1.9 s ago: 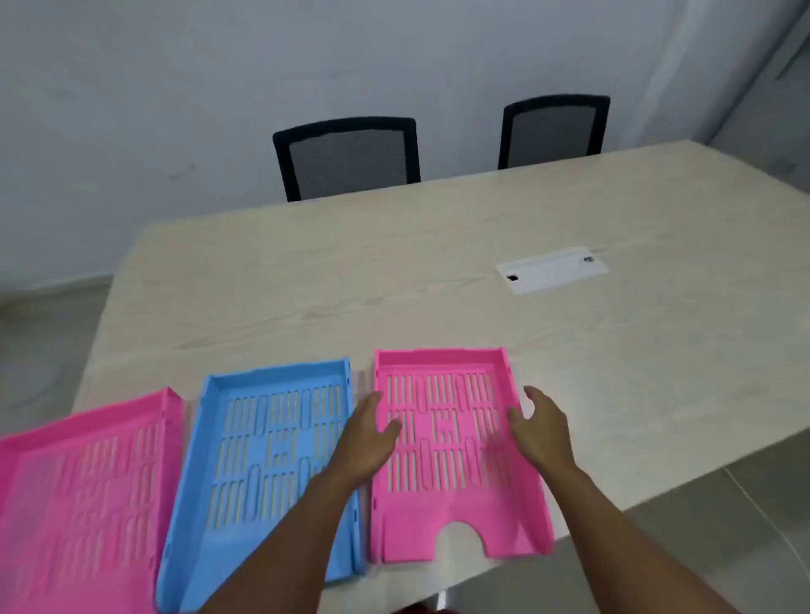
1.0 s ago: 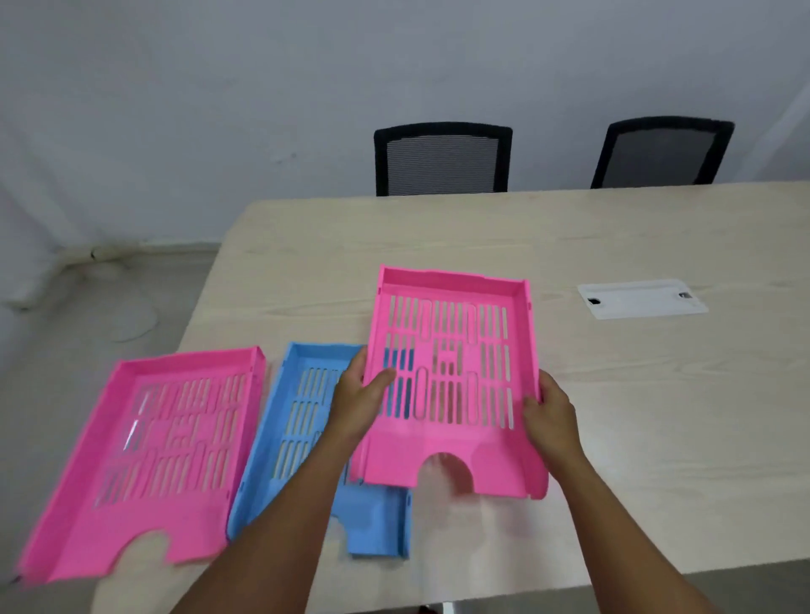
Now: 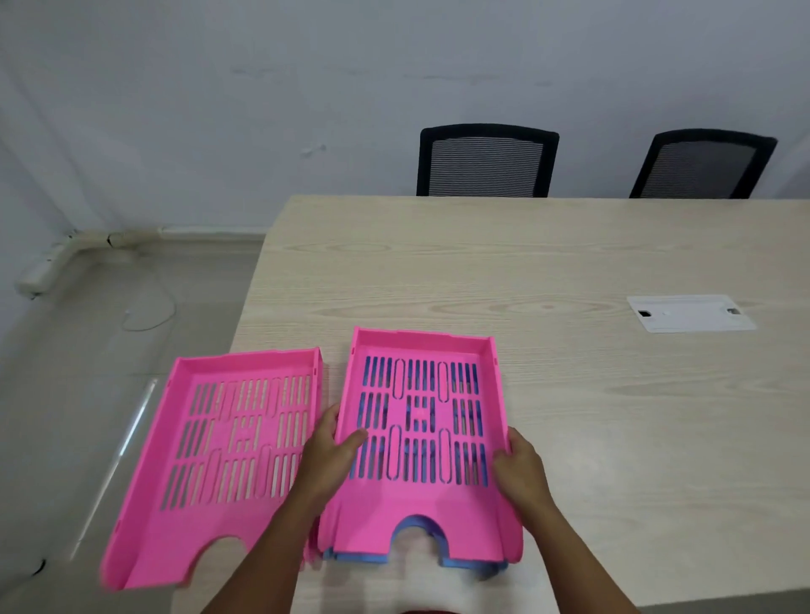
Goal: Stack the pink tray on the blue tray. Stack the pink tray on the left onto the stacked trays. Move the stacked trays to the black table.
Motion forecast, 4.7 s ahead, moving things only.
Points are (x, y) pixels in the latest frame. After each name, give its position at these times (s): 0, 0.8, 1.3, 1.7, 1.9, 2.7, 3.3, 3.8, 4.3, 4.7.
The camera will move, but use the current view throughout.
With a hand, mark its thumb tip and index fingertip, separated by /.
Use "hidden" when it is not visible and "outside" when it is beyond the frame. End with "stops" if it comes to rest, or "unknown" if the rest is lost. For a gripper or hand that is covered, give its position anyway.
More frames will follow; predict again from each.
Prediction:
pink plastic letter tray: (420, 437) (459, 419) stops
pink plastic letter tray: (232, 453) (232, 453) (245, 454) (241, 414) (301, 390) (451, 407) (448, 408) (294, 464) outside outside
blue plastic letter tray: (418, 451) (418, 451) (418, 451) (418, 451) (418, 451) (418, 451) (449, 430) (302, 483) outside outside
left hand: (366, 429)/(341, 399) (292, 430)/(280, 404) (154, 480)/(136, 469) (149, 448)/(125, 451) (209, 413)/(183, 414) (388, 419)/(370, 416) (388, 404)/(389, 397) (207, 538)/(212, 509) outside unknown
right hand: (502, 460)/(484, 439) (384, 392)/(392, 367) (302, 454)/(316, 440) (305, 411)/(304, 378) (373, 392)/(367, 361) (539, 415)/(524, 388) (530, 390)/(501, 403) (361, 406)/(337, 435) outside outside

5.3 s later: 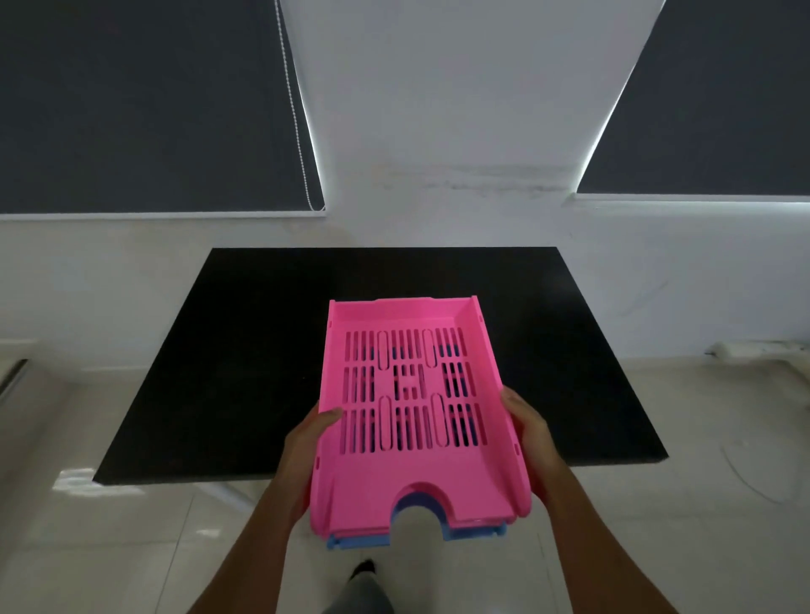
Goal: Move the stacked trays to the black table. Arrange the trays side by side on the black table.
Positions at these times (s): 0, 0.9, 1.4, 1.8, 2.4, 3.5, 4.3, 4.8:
pink plastic letter tray: hidden hidden hidden hidden hidden (390, 328) (269, 363) (276, 364)
pink plastic letter tray: (410, 403) (396, 307) (510, 279) (544, 314) (536, 334) (525, 338) stops
blue plastic letter tray: (409, 424) (398, 339) stops
left hand: (345, 418)/(352, 410) (346, 290)/(347, 273) (467, 254)/(453, 242) (503, 302)/(506, 291) (498, 322)/(488, 314) (327, 290)/(337, 290) (193, 323)/(205, 332) (256, 318)/(239, 310)
right hand: (494, 391)/(475, 395) (453, 298)/(446, 285) (578, 281)/(571, 260) (608, 307)/(595, 288) (599, 329)/(584, 315) (440, 302)/(439, 288) (293, 337)/(297, 326) (363, 303)/(364, 296)

